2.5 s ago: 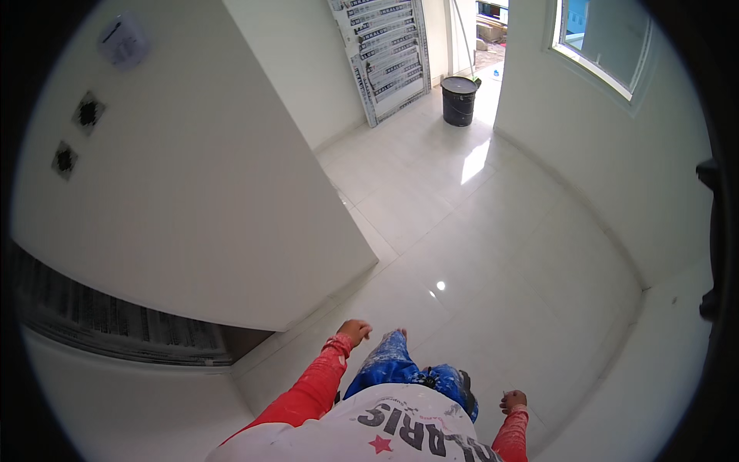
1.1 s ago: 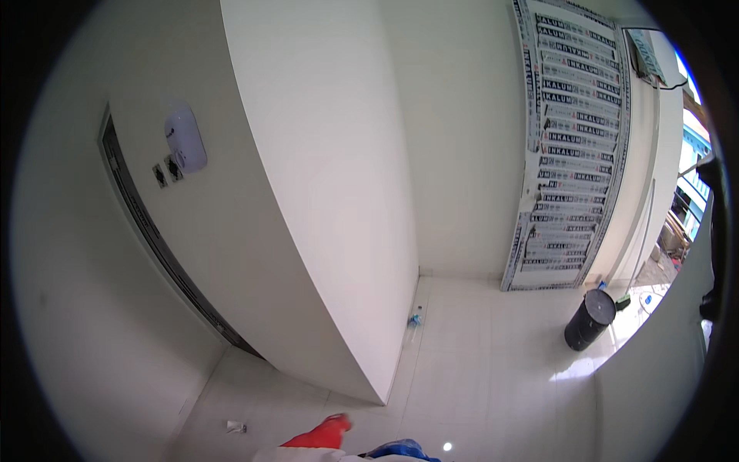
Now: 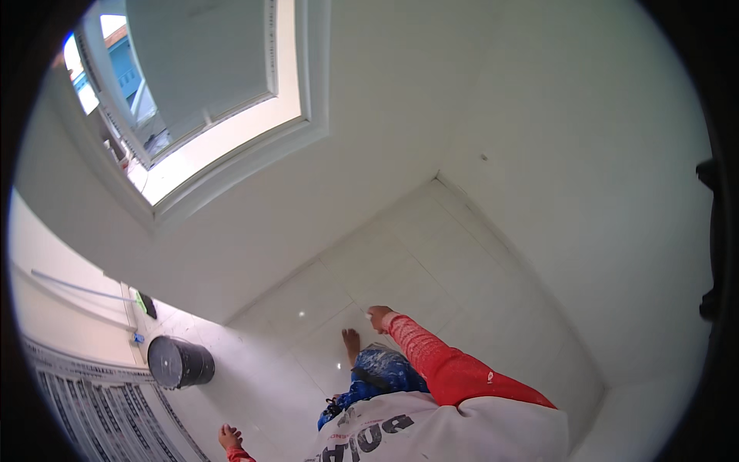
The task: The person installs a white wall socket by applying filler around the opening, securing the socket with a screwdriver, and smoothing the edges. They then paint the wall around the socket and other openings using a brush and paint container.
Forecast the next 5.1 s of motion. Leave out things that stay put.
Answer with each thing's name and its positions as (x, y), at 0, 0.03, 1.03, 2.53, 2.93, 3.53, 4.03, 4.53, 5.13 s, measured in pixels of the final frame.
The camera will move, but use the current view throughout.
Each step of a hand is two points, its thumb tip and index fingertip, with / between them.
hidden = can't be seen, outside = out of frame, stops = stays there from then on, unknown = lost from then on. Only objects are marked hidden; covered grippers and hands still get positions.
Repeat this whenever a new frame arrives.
small metal utility knife: (369, 315) (374, 318) hidden (497, 206) (499, 216) (499, 199) (479, 179) (467, 190) (462, 191)
paint-covered clear protective tape: (484, 157) (484, 157) (484, 157) (486, 134) (485, 131) (490, 126) (490, 123) (490, 127) (491, 129)
left hand: (222, 421)/(225, 422) (220, 413)/(223, 414) (373, 170)/(369, 175) (490, 137)/(489, 135) (488, 137)/(487, 136) (493, 133)/(492, 136) (488, 132)/(487, 134) stops
right hand: (370, 322)/(369, 321) (377, 322)/(376, 321) (421, 259)/(420, 261) (495, 203)/(496, 206) (498, 212)/(499, 217) (495, 195)/(497, 199) (473, 175)/(471, 178) (460, 186)/(459, 189) (457, 187)/(456, 191)

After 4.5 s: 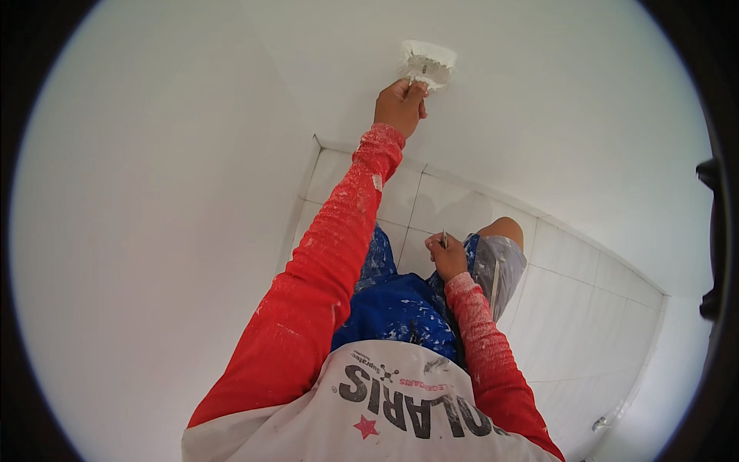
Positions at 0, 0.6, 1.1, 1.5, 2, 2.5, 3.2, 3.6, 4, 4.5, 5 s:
small metal utility knife: (445, 240) (436, 246) (434, 253) (429, 257) (429, 256) (431, 255) (435, 257) (433, 255) (478, 168) (474, 86) (472, 82)
left hand: (422, 82)/(425, 99) (408, 76)/(413, 88) (405, 79)/(409, 86) (397, 90)/(405, 103) (409, 84)/(413, 93) (420, 71)/(404, 76) (396, 72)/(399, 80) (412, 67)/(413, 53) (402, 60)/(406, 62) (403, 66)/(400, 64) (416, 71)/(414, 65)
right hand: (428, 241)/(428, 245) (423, 248)/(424, 250) (422, 252)/(425, 254) (419, 258)/(424, 260) (419, 258)/(424, 260) (422, 258)/(426, 259) (425, 256)/(430, 258) (424, 256)/(428, 257) (461, 165)/(463, 169) (473, 90)/(480, 95) (458, 84)/(467, 76)

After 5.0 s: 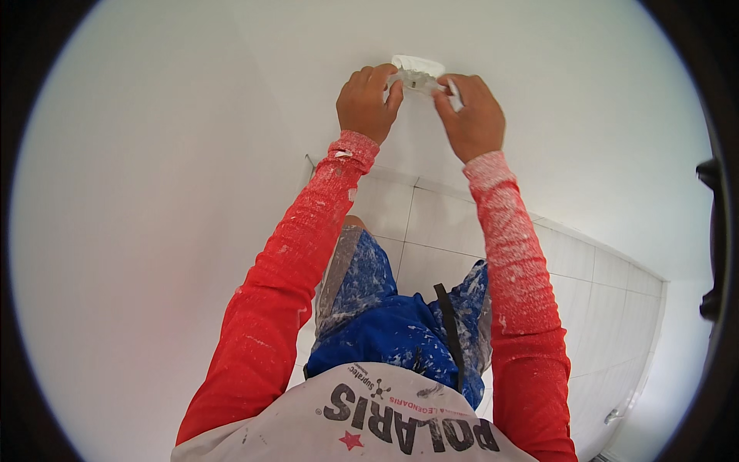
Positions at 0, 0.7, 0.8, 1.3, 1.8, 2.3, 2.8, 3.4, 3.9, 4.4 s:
small metal utility knife: (453, 90) (483, 90) (488, 91) (511, 92) (455, 119) (419, 93) (398, 65) (435, 62) (439, 57) (443, 56)
paint-covered clear protective tape: (417, 74) (411, 69) (415, 69) (430, 76) (423, 91) (401, 52) (365, 46) (407, 48) stops
left hand: (395, 83)/(392, 77) (403, 89)/(394, 90) (408, 88)/(398, 90) (411, 80)/(406, 74) (410, 90)/(408, 78) (370, 56)/(371, 42) (350, 58)/(343, 57) (404, 65)/(407, 80) stops
right hand: (438, 93)/(447, 84) (410, 78)/(430, 80) (414, 79)/(433, 80) (484, 80)/(498, 77) (441, 112)/(451, 114) (411, 87)/(428, 92) (393, 65)/(407, 71) (423, 60)/(432, 75) (426, 53)/(433, 68) (427, 54)/(430, 73)

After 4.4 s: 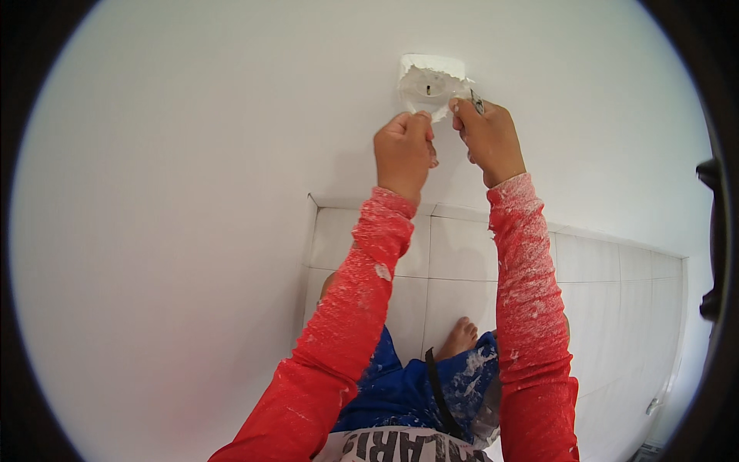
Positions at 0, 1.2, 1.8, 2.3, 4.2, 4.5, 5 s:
small metal utility knife: (477, 104) (394, 180) (502, 143) (533, 106) (485, 62) (497, 65) (508, 69)
paint-covered clear protective tape: (433, 85) (393, 124) (407, 261) (413, 265) hidden hidden hidden
left hand: (425, 112)/(424, 136) (380, 118)/(369, 141) (402, 264)/(398, 260) (411, 269)/(414, 272) (432, 293)/(430, 297) stops
right hand: (456, 101)/(459, 127) (397, 193)/(410, 189) (499, 154)/(497, 165) (534, 114)/(524, 106) (497, 60)/(502, 55) (508, 65)/(510, 58) (520, 74)/(523, 68)

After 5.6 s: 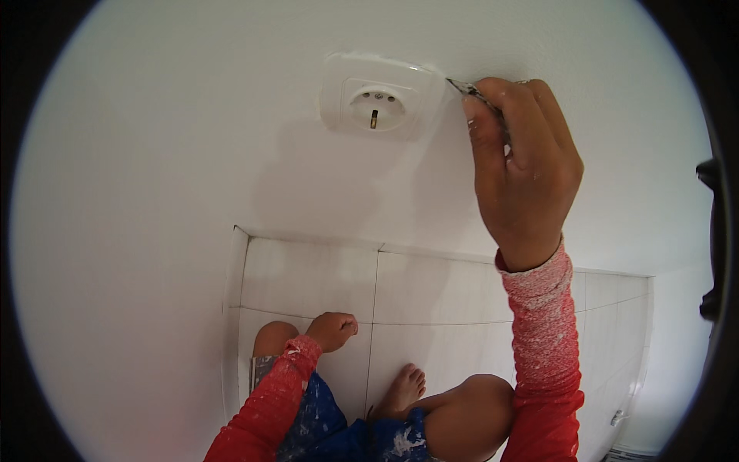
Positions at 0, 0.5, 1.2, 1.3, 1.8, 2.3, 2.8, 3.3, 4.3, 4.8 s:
small metal utility knife: (476, 94) (462, 106) (459, 99) (459, 98) (461, 102) (486, 110) (492, 108) (507, 175) (485, 194) (390, 278)
left hand: (352, 328)/(353, 332) (326, 311)/(335, 313) (326, 315)/(327, 306) (327, 313)/(331, 305) (331, 320)/(338, 322) (336, 325)/(342, 329) (339, 326)/(343, 332) (342, 327)/(347, 332) (350, 340)/(345, 349) (342, 345)/(346, 353)
right hand: (471, 102)/(483, 97) (455, 111)/(465, 109) (471, 126)/(480, 121) (474, 114)/(482, 109) (486, 124)/(487, 113) (486, 117)/(489, 92) (491, 114)/(484, 83) (496, 159)/(493, 141) (468, 182)/(477, 183) (381, 284)/(388, 280)

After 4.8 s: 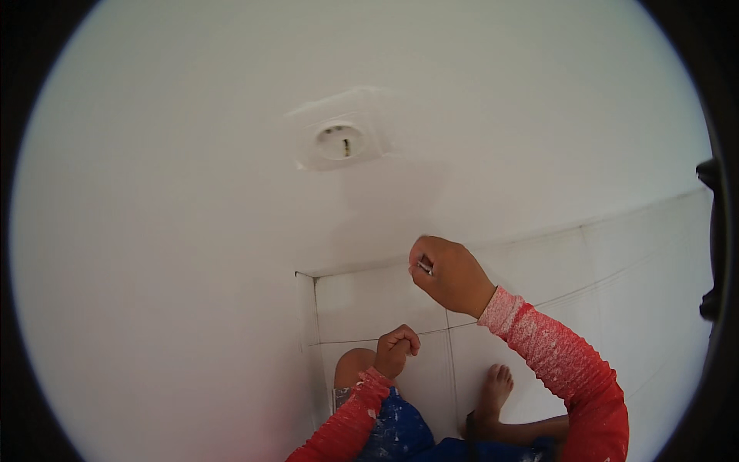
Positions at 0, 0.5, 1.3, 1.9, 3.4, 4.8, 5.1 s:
small metal utility knife: (425, 267) (425, 226) (415, 84) (398, 103) (389, 296) (389, 148) (396, 150)
left hand: (409, 343)/(414, 349) (380, 328)/(375, 332) (409, 338)/(403, 338) (409, 337)/(403, 338) (364, 307)/(367, 315) (372, 344)/(370, 343) (371, 342)/(369, 342)
right hand: (417, 274)/(424, 269) (416, 242)/(407, 237) (420, 89)/(429, 83) (425, 104)/(430, 94) (399, 292)/(398, 292) (399, 155)/(405, 150) (399, 154)/(405, 150)

